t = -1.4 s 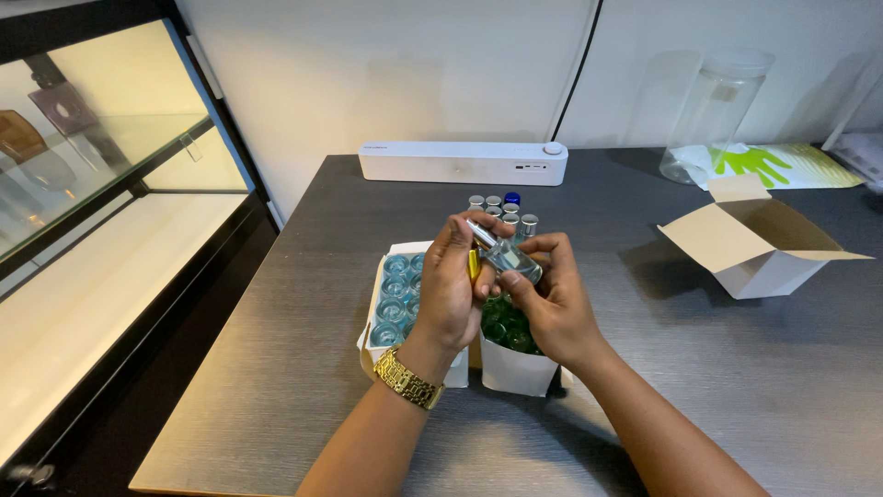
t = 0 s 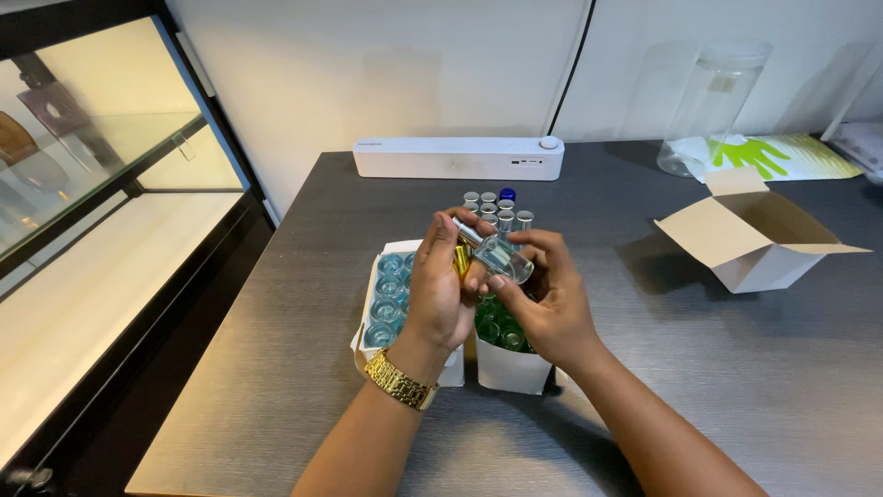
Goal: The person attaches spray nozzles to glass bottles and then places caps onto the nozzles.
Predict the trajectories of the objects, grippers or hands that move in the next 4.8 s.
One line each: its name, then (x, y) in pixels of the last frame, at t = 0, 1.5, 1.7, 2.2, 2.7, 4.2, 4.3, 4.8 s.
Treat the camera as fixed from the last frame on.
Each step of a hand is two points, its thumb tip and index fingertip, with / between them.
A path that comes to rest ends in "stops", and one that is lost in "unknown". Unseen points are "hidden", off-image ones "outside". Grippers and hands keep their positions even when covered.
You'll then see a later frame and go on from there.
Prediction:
clear glass bottle with silver spray nozzle: (501, 257) (503, 273) (499, 261) (515, 267) (518, 275) (507, 269) (502, 258) (497, 257)
left hand: (437, 214)/(471, 220) (464, 219)/(492, 234) (443, 213)/(472, 225) (467, 216)/(498, 232) (485, 225)/(512, 242) (468, 220)/(495, 226) (452, 215)/(480, 218) (449, 213)/(480, 217)
right hand: (496, 279)/(511, 238) (526, 259)/(499, 268) (493, 277)/(501, 240) (519, 268)/(510, 266) (539, 255)/(496, 268) (526, 260)/(497, 268) (508, 273)/(509, 253) (502, 273)/(502, 257)

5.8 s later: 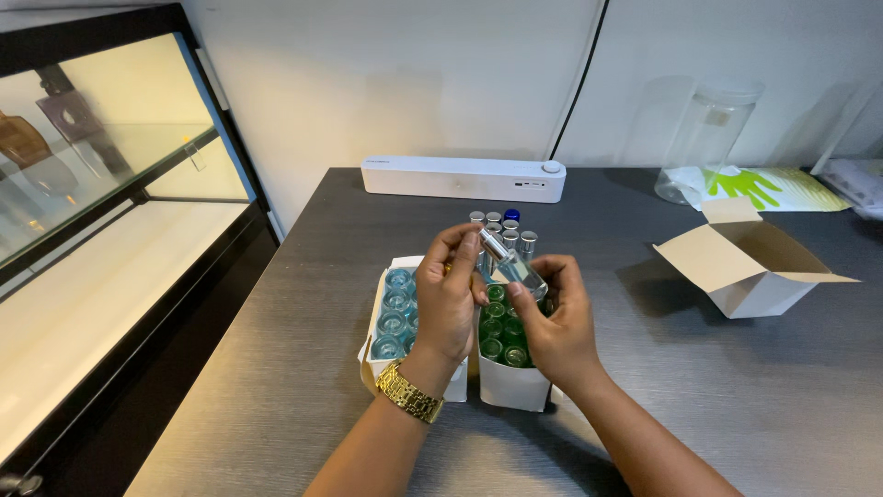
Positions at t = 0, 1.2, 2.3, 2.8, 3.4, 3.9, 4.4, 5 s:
clear glass bottle with silver spray nozzle: (517, 271) (513, 278) (514, 278) (519, 281) (521, 276) (505, 280) (506, 278) (512, 290)
shiny gold cap: (448, 268) (475, 280) (477, 283) hidden hidden hidden (470, 281) hidden
left hand: (471, 238)/(480, 227) (471, 236)/(497, 231) (479, 242)/(496, 232) (479, 242)/(498, 239) (467, 239)/(491, 239) (464, 238)/(484, 241) (454, 236)/(475, 239) (467, 240)/(488, 247)
right hand: (516, 285)/(529, 268) (500, 293)/(518, 270) (502, 293)/(518, 272) (502, 294)/(523, 274) (525, 280)/(513, 274) (520, 287)/(517, 266) (517, 287)/(514, 275) (543, 277)/(507, 323)

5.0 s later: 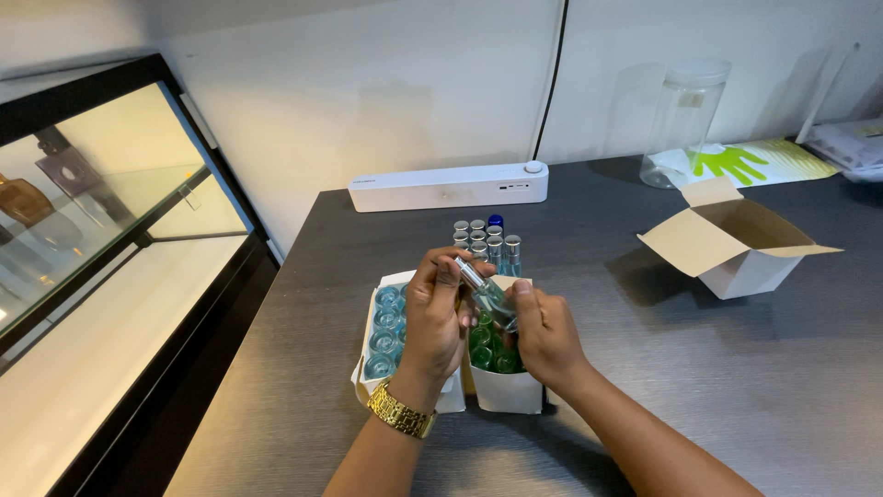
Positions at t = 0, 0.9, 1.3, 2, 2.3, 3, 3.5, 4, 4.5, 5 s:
clear glass bottle with silver spray nozzle: (493, 298) (500, 325) (498, 327) (491, 323) (481, 301) (504, 311) (500, 308) (491, 286) (489, 290) (494, 294)
left hand: (442, 255)/(464, 259) (486, 270)/(502, 279) (486, 264)/(504, 278) (471, 257)/(496, 267) (436, 250)/(463, 253) (471, 262)/(491, 265) (475, 259)/(494, 265) (436, 250)/(459, 251) (437, 252)/(464, 250) (444, 254)/(473, 257)
right hand: (522, 282)/(494, 331) (470, 347)/(489, 350) (467, 360)/(493, 358) (483, 376)/(481, 339) (468, 336)/(477, 314) (515, 285)/(485, 322) (476, 326)/(488, 337) (490, 310)/(507, 283) (486, 308)/(495, 294) (517, 284)/(493, 322)

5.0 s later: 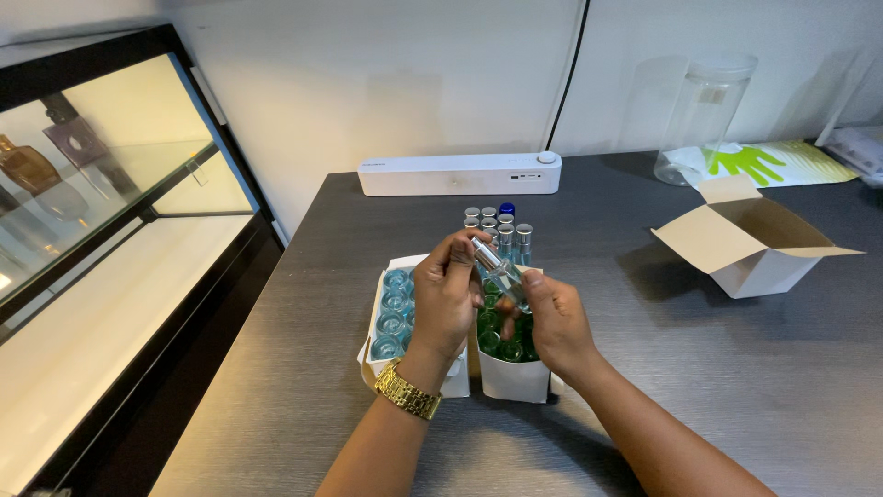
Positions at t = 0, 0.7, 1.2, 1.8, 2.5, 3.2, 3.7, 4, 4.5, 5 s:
shiny gold cap: hidden (450, 241) (459, 238) (466, 242) (488, 248) (483, 254) (467, 264) (470, 268) stops
left hand: (457, 236)/(486, 240) (454, 243)/(453, 217) (444, 232)/(450, 223) (462, 239)/(453, 223) (475, 250)/(469, 222) (538, 284)/(484, 219) (495, 247)/(485, 256) (421, 242)/(482, 240) (443, 233)/(479, 240) (437, 235)/(484, 238)
right hand: (529, 270)/(502, 307) (532, 266)/(503, 312) (523, 267)/(500, 309) (527, 271)/(509, 294) (541, 264)/(506, 312) (526, 268)/(504, 294) (529, 274)/(509, 296) (510, 284)/(512, 280) (497, 300)/(518, 275) (495, 300)/(517, 278)

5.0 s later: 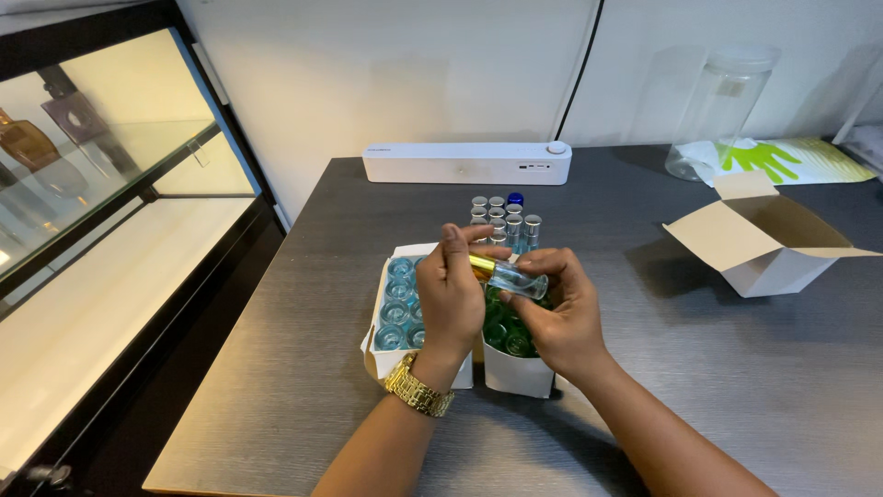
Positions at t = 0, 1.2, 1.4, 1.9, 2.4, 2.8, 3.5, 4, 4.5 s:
clear glass bottle with silver spray nozzle: (516, 280) (533, 267) (520, 274) (519, 272) (509, 282) (505, 296) (512, 296) (510, 314) (500, 311)
shiny gold cap: (479, 265) (494, 246) (479, 256) (479, 249) (475, 254) (486, 254) (504, 259) (510, 266) (502, 262)
left hand: (447, 224)/(494, 228) (501, 238)/(483, 216) (488, 231)/(462, 215) (494, 228)/(464, 229) (502, 239)/(458, 223) (495, 235)/(488, 225) (504, 242)/(507, 221) (497, 236)/(522, 231) (489, 229)/(518, 235)
right hand: (502, 293)/(526, 271) (541, 264)/(529, 263) (508, 288)/(533, 255) (505, 287)/(540, 269) (501, 294)/(529, 289) (543, 262)/(515, 294) (484, 315)/(494, 293) (519, 276)/(521, 313) (499, 312)/(501, 308)

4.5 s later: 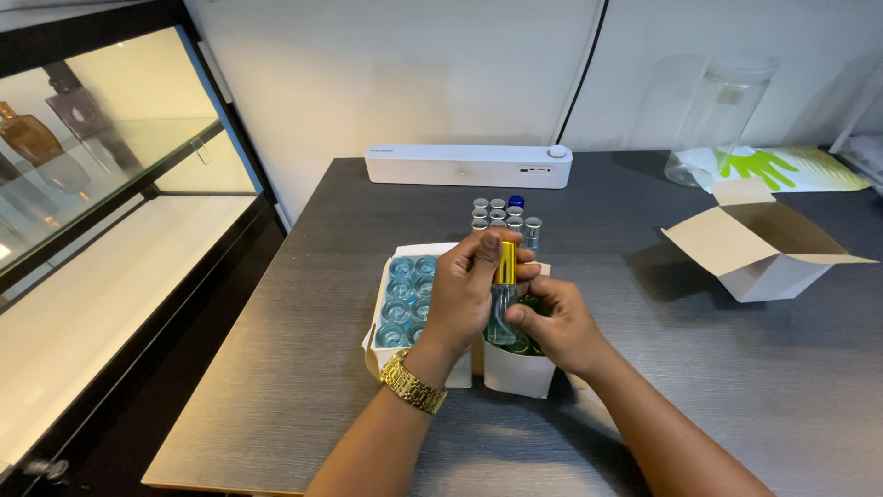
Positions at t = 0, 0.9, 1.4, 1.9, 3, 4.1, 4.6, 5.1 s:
left hand: (492, 230)/(521, 236) (481, 229)/(522, 240) (483, 230)/(522, 240) (480, 228)/(525, 241) (496, 233)/(514, 232) (509, 246)/(505, 220) (472, 228)/(494, 217) (499, 238)/(513, 226)
right hand: (501, 312)/(502, 308) (516, 282)/(505, 311) (517, 297)/(512, 314) (502, 317)/(493, 318) (481, 352)/(479, 312) (480, 338)/(497, 319) (486, 334)/(509, 265) (483, 358)/(525, 227)

